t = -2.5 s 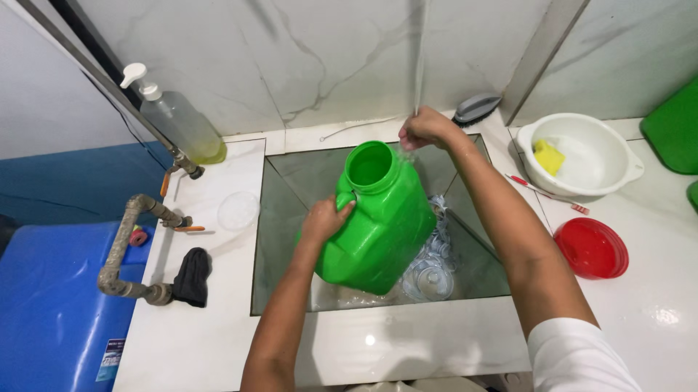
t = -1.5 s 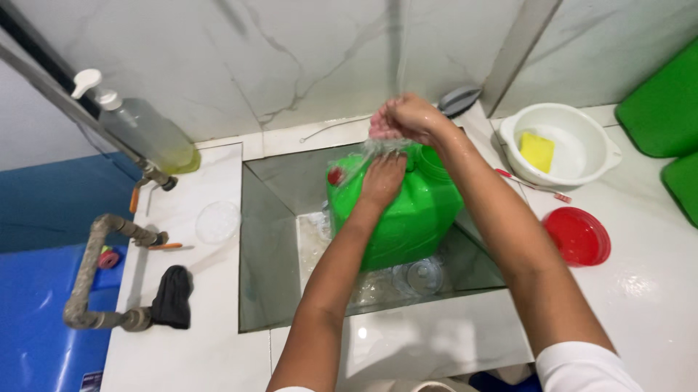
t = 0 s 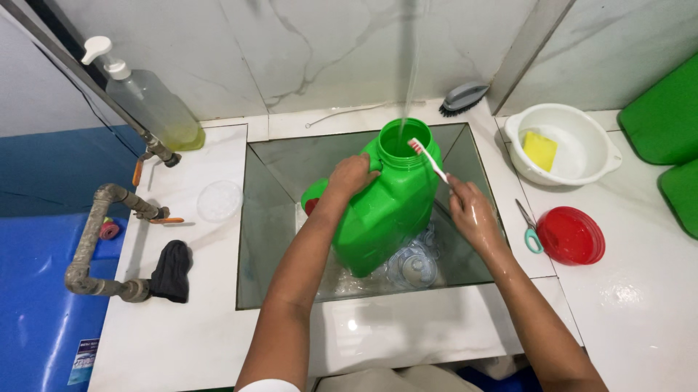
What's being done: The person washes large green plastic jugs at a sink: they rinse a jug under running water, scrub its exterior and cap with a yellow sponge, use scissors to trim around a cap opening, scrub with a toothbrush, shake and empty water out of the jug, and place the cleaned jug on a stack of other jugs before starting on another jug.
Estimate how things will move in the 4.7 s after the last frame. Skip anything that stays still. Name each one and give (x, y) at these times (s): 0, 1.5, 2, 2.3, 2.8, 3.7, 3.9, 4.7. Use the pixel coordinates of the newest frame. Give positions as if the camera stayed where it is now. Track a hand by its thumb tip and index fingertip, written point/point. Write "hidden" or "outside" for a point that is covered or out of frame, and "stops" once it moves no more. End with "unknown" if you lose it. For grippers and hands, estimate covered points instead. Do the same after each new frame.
green plastic jug with red spout cap: (380, 205) (389, 203) (385, 202) (387, 206) (408, 200) (394, 214) (371, 208) (345, 150)
red and white toothbrush: (434, 166) (410, 178) (526, 181) (527, 194) stops
left hand: (379, 174)/(363, 163) (381, 174)/(383, 167) (367, 177)/(365, 165) (382, 173)/(373, 162) (414, 159)/(412, 142) (343, 207)/(344, 199) (297, 223)/(306, 237) (233, 221)/(247, 219)
right hand: (457, 198)/(451, 179) (430, 202)/(414, 176) (532, 199)/(535, 182) (413, 132)/(408, 139) (406, 108)/(394, 117) (389, 187)/(393, 152) (368, 166)/(359, 131) (395, 56)/(417, 46)

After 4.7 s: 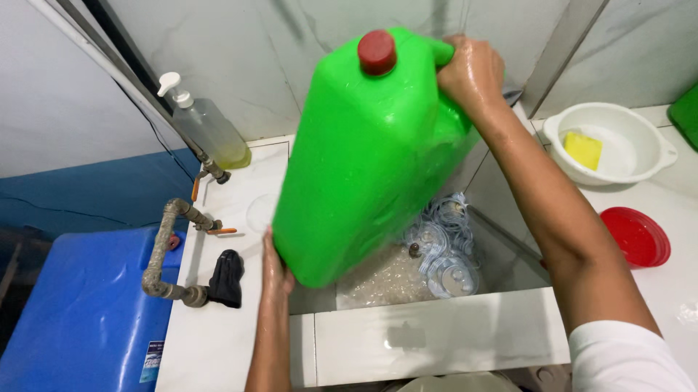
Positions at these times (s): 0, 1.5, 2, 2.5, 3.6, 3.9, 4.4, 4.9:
green plastic jug with red spout cap: (371, 158) (415, 162) (421, 113) (402, 204) (400, 219) (369, 228) (327, 201) (302, 196)
left hand: (264, 230)/(277, 229) (347, 108)/(323, 74) (414, 55)/(395, 2) (395, 194)/(389, 171) (382, 212)/(375, 207) (349, 241)/(337, 231) (270, 198)/(259, 205) (204, 189)/(184, 205)
right hand: (419, 65)/(439, 55) (451, 160)/(434, 154) (461, 136)/(444, 128) (404, 177)/(399, 166) (425, 124)/(422, 134) (411, 129)/(406, 138) (386, 163)/(381, 144) (395, 143)/(392, 162)

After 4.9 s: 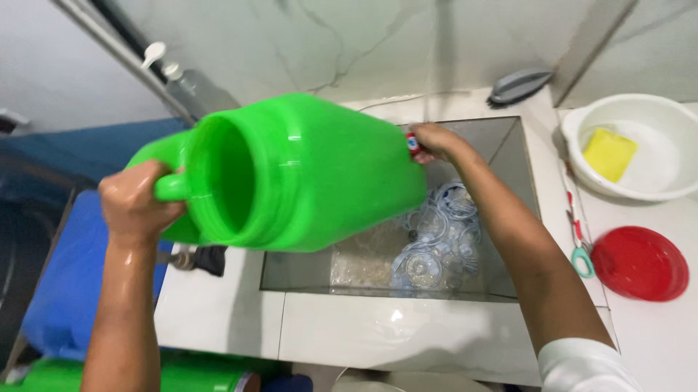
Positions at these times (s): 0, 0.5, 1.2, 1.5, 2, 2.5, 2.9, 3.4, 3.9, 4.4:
green plastic jug with red spout cap: (292, 176) (322, 180) (424, 191) (411, 195) (394, 171) (416, 93) (419, 143) (444, 136) (493, 139) (477, 141)
orange valve lever: (215, 202) (215, 202) (215, 202) (215, 202) (215, 202) (213, 191) (191, 184) (195, 188) (198, 193) (201, 197)
left hand: (186, 166)/(165, 181) (227, 190)/(216, 187) (428, 157)/(413, 146) (421, 152)/(414, 167) (222, 189)/(226, 188) (221, 173)/(220, 177) (181, 156)/(185, 159) (195, 175)/(175, 170) (199, 179)/(174, 171) (230, 199)/(213, 188)
right hand: (405, 123)/(400, 143) (405, 147)/(402, 145) (441, 66)/(425, 78) (423, 176)/(420, 132) (394, 110)/(411, 72) (445, 117)/(434, 121) (421, 172)/(411, 172) (423, 177)/(414, 174) (424, 185)/(419, 179) (425, 190)/(421, 182)

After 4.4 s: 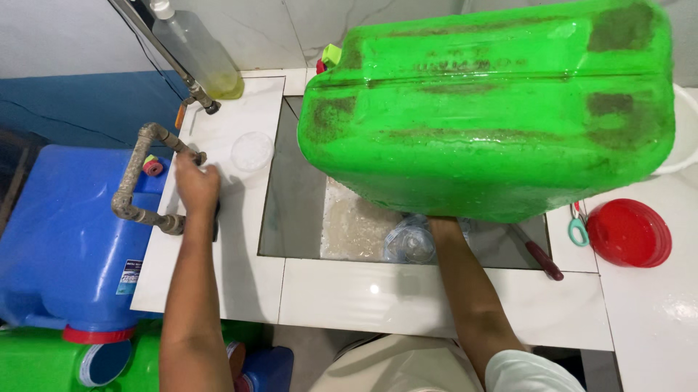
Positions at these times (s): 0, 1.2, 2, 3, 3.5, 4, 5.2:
green plastic jug with red spout cap: (480, 114) (417, 157) (394, 185) (369, 196) (376, 195) stops
large red screw lid: (628, 232) (628, 232) (655, 225) (434, 92) (421, 120) (438, 73) (448, 101)
orange valve lever: (187, 157) (207, 163) stops
left hand: (217, 162)/(197, 150) (266, 78)/(257, 46) (366, 169)/(360, 155) (333, 185)/(340, 172) (348, 184)/(353, 171) (345, 186)/(349, 174) (339, 187)/(341, 174)
right hand: (423, 162)/(420, 154) (523, 155)/(525, 138) (606, 252)/(605, 235) (436, 133)/(422, 123) (419, 95)/(413, 93) (441, 52)/(442, 54) (436, 145)/(424, 133)

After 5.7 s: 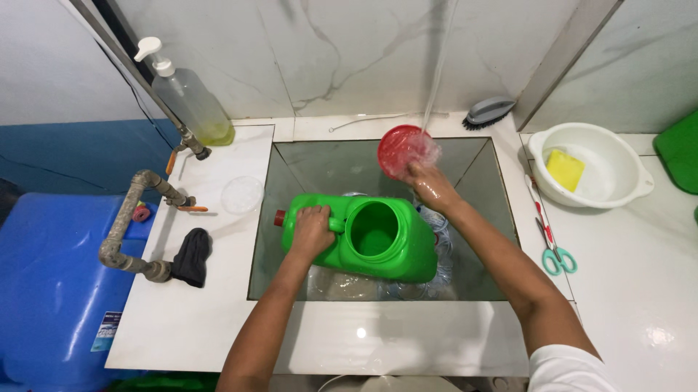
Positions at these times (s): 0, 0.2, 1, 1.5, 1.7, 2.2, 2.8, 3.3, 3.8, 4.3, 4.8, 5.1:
green plastic jug with red spout cap: (360, 240) (362, 238) (393, 235) (404, 244) (398, 240) (544, 247) outside outside stops
large red screw lid: (406, 152) (412, 140) (447, 200) (468, 216) (455, 226) outside outside hidden hidden hidden hidden hidden
left hand: (326, 228)/(327, 216) (328, 225)/(328, 214) (392, 225)/(387, 209) (414, 242)/(410, 230) (408, 237)/(405, 221) (543, 175)/(549, 127) outside outside (281, 292)/(283, 268) outside outside outside
right hand: (414, 183)/(399, 172) (410, 164)/(397, 147) (473, 176)/(475, 173) (431, 205)/(456, 179) (448, 207)/(486, 195) (654, 332)/(661, 305) outside outside (324, 315)/(303, 301) (172, 302)/(175, 287) (186, 300)/(189, 283) (175, 302)/(178, 287)

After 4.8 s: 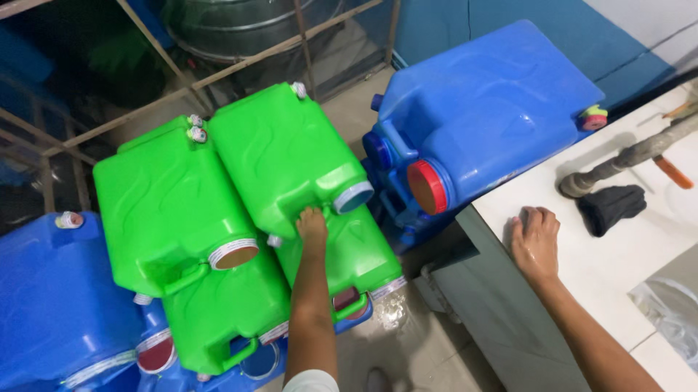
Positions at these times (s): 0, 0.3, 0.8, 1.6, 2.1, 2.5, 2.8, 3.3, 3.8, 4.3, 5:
green plastic jug with blue lid: (289, 161) (304, 194) (455, 253) outside outside outside outside outside outside outside outside
left hand: (320, 212)/(319, 204) (328, 246)/(318, 240) unknown
right hand: (516, 220)/(527, 210) (506, 211)/(515, 202) (602, 267)/(601, 252) outside outside outside outside outside outside outside outside

